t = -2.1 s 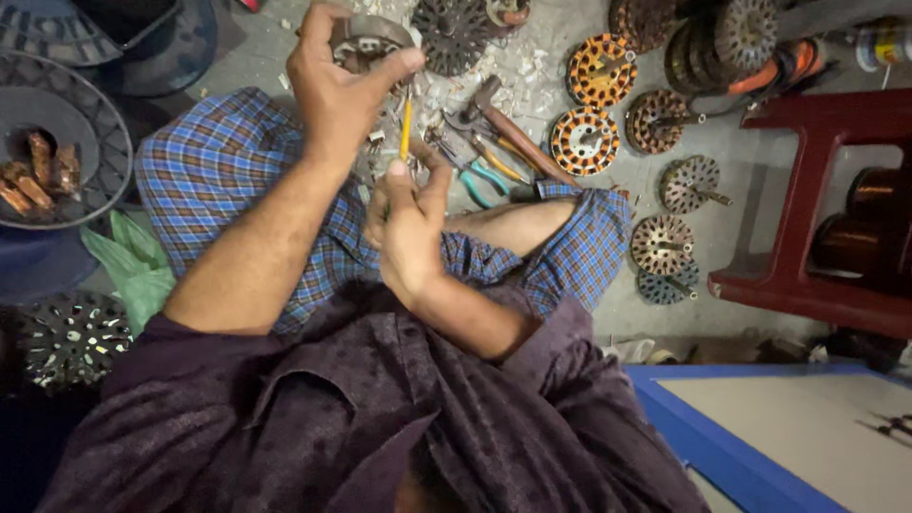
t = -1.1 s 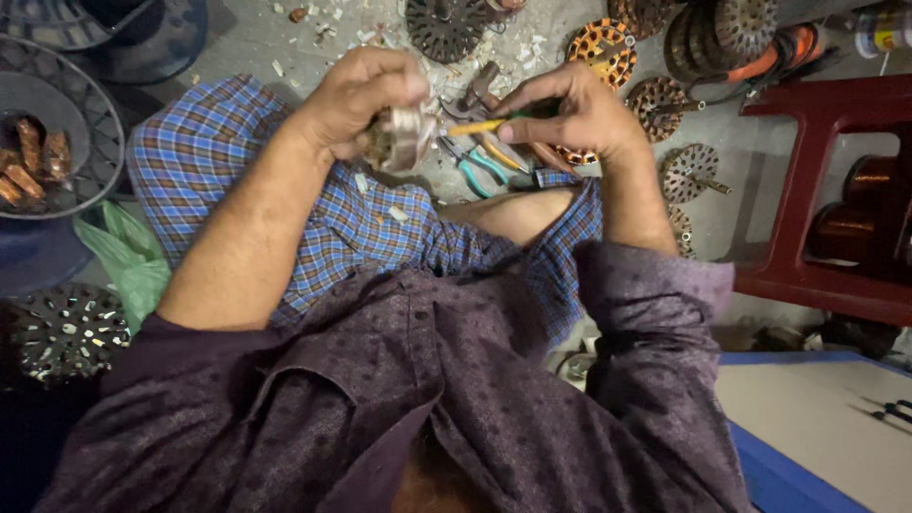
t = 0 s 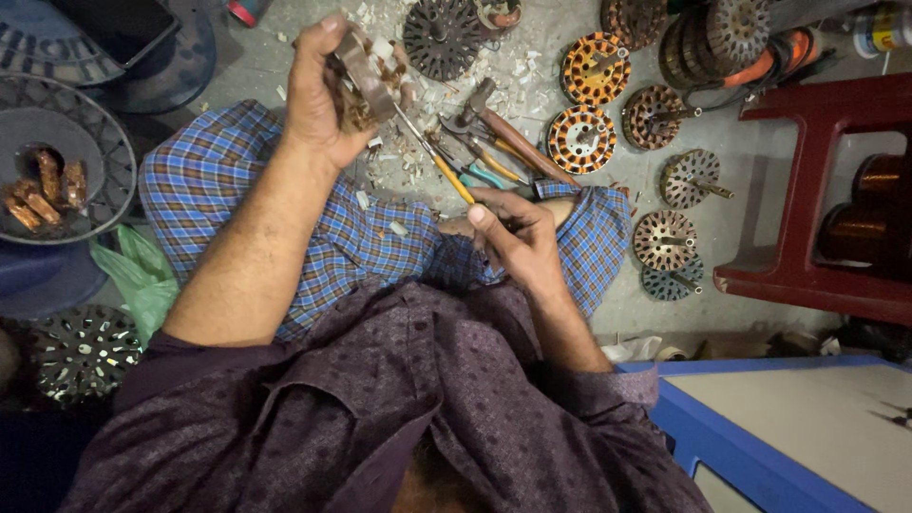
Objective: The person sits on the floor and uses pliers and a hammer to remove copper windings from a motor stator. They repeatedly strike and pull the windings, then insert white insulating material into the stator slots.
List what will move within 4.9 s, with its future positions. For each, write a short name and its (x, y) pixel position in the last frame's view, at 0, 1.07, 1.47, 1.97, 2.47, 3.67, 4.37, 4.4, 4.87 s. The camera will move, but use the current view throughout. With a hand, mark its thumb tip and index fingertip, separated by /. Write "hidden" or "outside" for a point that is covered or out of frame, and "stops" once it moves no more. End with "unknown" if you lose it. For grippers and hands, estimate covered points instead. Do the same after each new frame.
metal stator ring: (362, 77) (366, 74) (369, 78) (369, 67) (347, 73) (390, 98) (366, 69) (364, 59) (348, 69)
green and yellow screwdriver: (466, 195) (452, 186) (471, 192) (430, 187) (450, 175) (468, 194) (404, 153) (403, 146) (408, 135)
left hand: (331, 22)/(369, 34) (408, 82)/(352, 46) (404, 84)/(363, 65) (414, 89)/(368, 51) (334, 34)/(323, 49) (417, 125)/(400, 74) (410, 74)/(359, 47) (407, 72)/(358, 46) (380, 49)/(343, 41)
right hand: (477, 214)/(472, 193) (459, 201)/(458, 178) (486, 200)/(467, 182) (430, 200)/(427, 168) (452, 195)/(452, 168) (482, 201)/(464, 175) (406, 160)/(410, 141) (403, 159)/(409, 139) (411, 145)/(416, 120)

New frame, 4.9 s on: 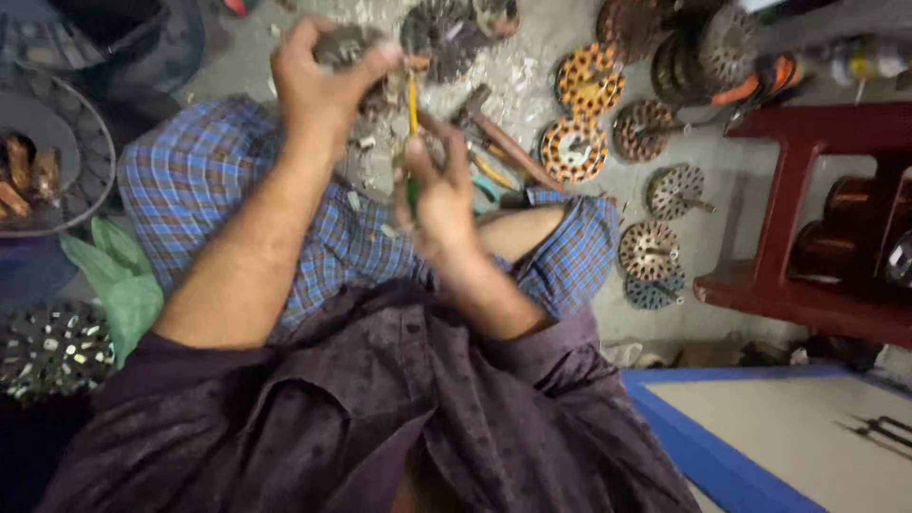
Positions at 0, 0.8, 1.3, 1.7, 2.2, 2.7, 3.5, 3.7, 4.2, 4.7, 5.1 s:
metal stator ring: (356, 63) (382, 120) (350, 38) (353, 50) (398, 76) (325, 48) (383, 72) (382, 53) (366, 45) (361, 40) (357, 55)
green and yellow screwdriver: (413, 134) (482, 131) (402, 144) (467, 153) (408, 130) (445, 185) (479, 187) (459, 180) (407, 152) (375, 138) (431, 128)
left hand: (391, 45)/(352, 33) (401, 60)/(368, 85) (382, 26)/(353, 4) outside/(321, 16) (434, 83)/(406, 56) outside (420, 120)/(384, 54) (426, 88)/(374, 29) (413, 66)/outside (399, 35)/outside (370, 27)/(346, 9)
right hand: (417, 145)/(422, 119) (494, 134)/(482, 121) (412, 163)/(405, 137) (474, 173)/(472, 142) (402, 122)/(410, 106) (454, 202)/(448, 169) (491, 197)/(485, 178) (471, 195)/(466, 172) (408, 163)/(411, 141) (363, 142)/(374, 131) (444, 145)/(440, 120)

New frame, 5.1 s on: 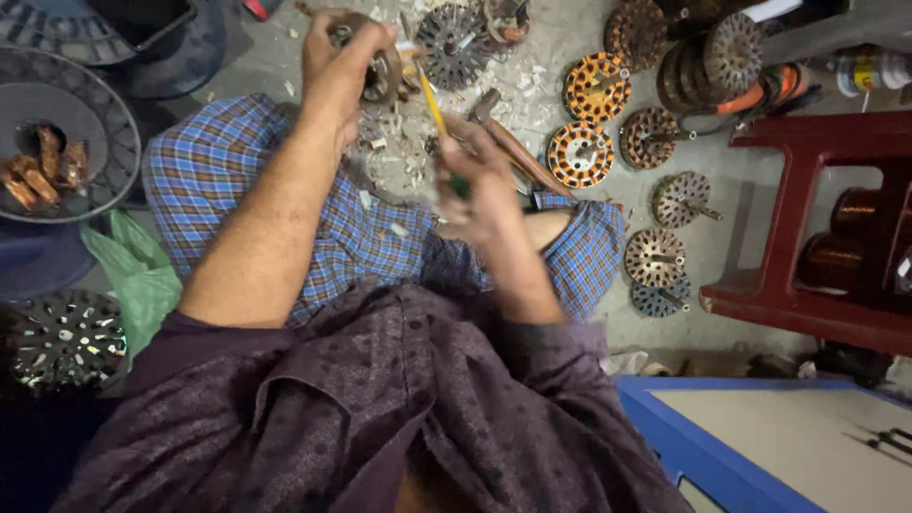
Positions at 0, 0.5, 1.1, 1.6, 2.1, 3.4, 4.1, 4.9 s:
metal stator ring: (370, 60) (358, 72) (374, 58) (417, 114) (392, 116) (392, 130) (412, 133) (401, 126)
green and yellow screwdriver: (440, 128) (486, 143) (438, 202) (434, 209) stops
left hand: (384, 34)/(361, 17) (352, 19)/(356, 15) (325, 1)/(384, 17) (405, 73)/(423, 91) (386, 97)/(399, 93) (392, 107)/(396, 97) (399, 115)/(405, 99) (399, 112)/(407, 101)
right hand: (452, 146)/(447, 124) (488, 158)/(488, 141) (430, 182)/(431, 169) (421, 138)/(434, 108) (405, 126)/(408, 112) (410, 132)/(413, 117) (435, 130)/(430, 122) (418, 129)/(420, 117)

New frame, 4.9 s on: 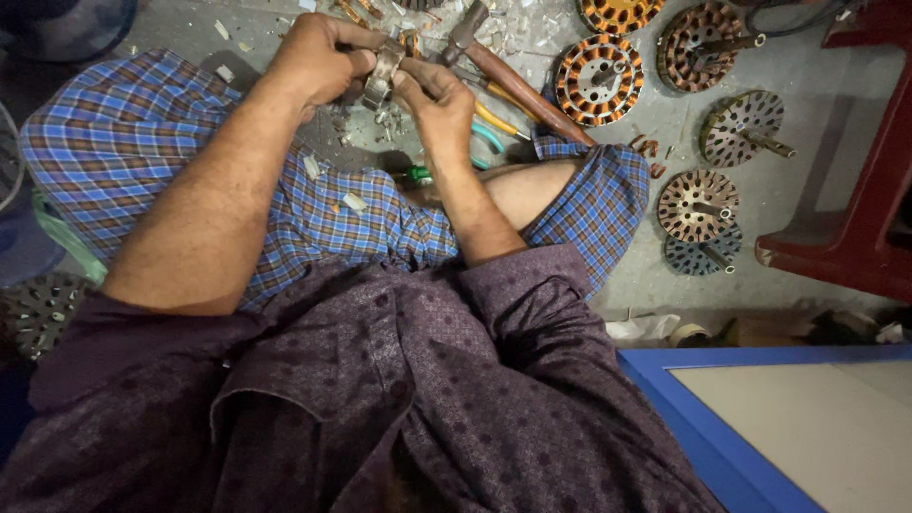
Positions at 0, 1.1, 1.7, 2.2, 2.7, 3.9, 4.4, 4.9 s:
metal stator ring: (379, 76) (378, 76) (380, 72) (378, 67) (374, 65) (378, 75) (377, 60) (370, 43)
left hand: (373, 59)/(382, 43) (372, 59)/(377, 42) (371, 52)/(368, 47) (340, 24)/(334, 25) (363, 35)/(372, 32) (369, 47)/(370, 42) (367, 46)/(364, 37) (360, 37)/(356, 27)
right hand: (399, 78)/(403, 62) (399, 75)/(401, 67) (383, 93)/(393, 62) (380, 94)/(399, 62) (385, 82)/(397, 49) (397, 57)/(396, 52) (393, 60)/(395, 52) (374, 78)/(386, 45)

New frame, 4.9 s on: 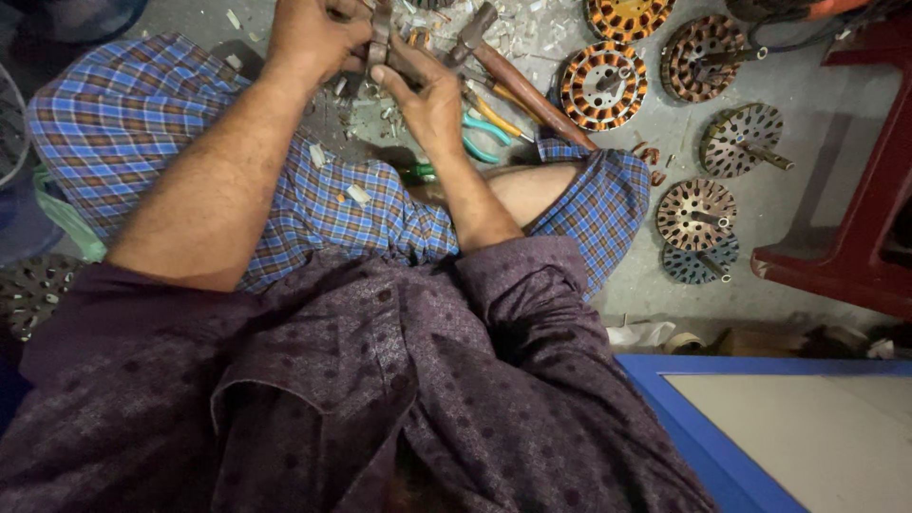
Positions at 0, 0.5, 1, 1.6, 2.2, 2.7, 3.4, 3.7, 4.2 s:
metal stator ring: (379, 37) (380, 53) (378, 47) (381, 42) (373, 48) (387, 53) stops
left hand: (369, 31)/(365, 20) (372, 38)/(369, 25) (369, 41)/(369, 30) (370, 41)/(364, 33) (354, 27)/(365, 11) (374, 35)/(383, 24) (371, 37)/(376, 28) (377, 45)/(377, 29) (354, 11)/(352, 5)
right hand: (382, 72)/(395, 40) (398, 55)/(397, 42) (394, 60)/(393, 48) (377, 73)/(392, 45) (378, 86)/(386, 61) (404, 58)/(408, 42) (397, 58)/(400, 50) (395, 69)/(402, 59) (390, 78)/(402, 53)

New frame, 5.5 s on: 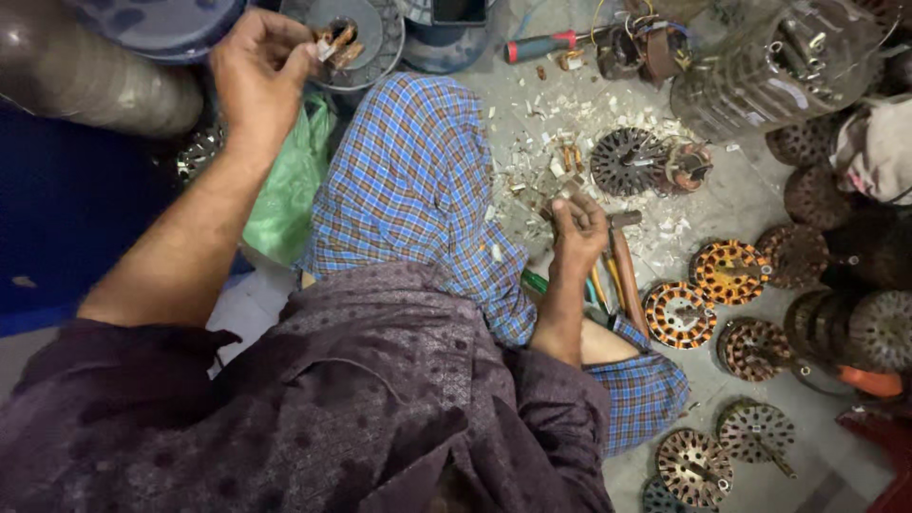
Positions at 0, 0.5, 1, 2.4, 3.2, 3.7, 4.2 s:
metal stator ring: (564, 205) (567, 216) (596, 197) (561, 198) (564, 205) stops
right hand: (558, 204)/(576, 196) (559, 212)/(577, 201) (611, 238)/(621, 204) (549, 226)/(568, 206) (570, 216)/(571, 209) (576, 211)/(571, 213) (570, 214)/(567, 215)

